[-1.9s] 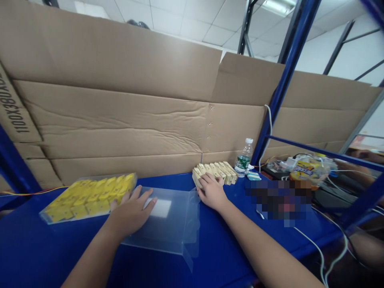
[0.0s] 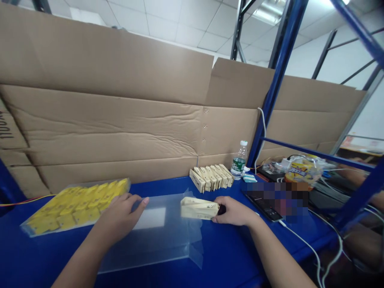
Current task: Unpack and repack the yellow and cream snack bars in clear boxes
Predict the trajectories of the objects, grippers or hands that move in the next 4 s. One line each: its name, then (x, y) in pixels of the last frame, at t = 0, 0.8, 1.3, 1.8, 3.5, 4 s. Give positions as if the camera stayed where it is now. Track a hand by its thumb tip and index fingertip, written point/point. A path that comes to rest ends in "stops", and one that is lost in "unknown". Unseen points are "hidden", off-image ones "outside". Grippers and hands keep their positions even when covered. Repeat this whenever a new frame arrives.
cream snack bar: (199, 209) (181, 217) (128, 249) (128, 259) stops
cream snack bar: (197, 180) (197, 180) (197, 180) (197, 180) (236, 231) (239, 223)
clear plastic box with white label: (153, 232) (165, 237) (168, 236) (171, 230) hidden (164, 243)
left hand: (147, 198)/(143, 205) (154, 200)/(149, 208) (155, 196)/(146, 208) (160, 206)/(150, 218) unknown
right hand: (214, 221)/(212, 213) (192, 236)/(195, 224) (156, 269)/(147, 247) (186, 235)/(183, 226) (251, 246)/(245, 227) (248, 236)/(246, 224)

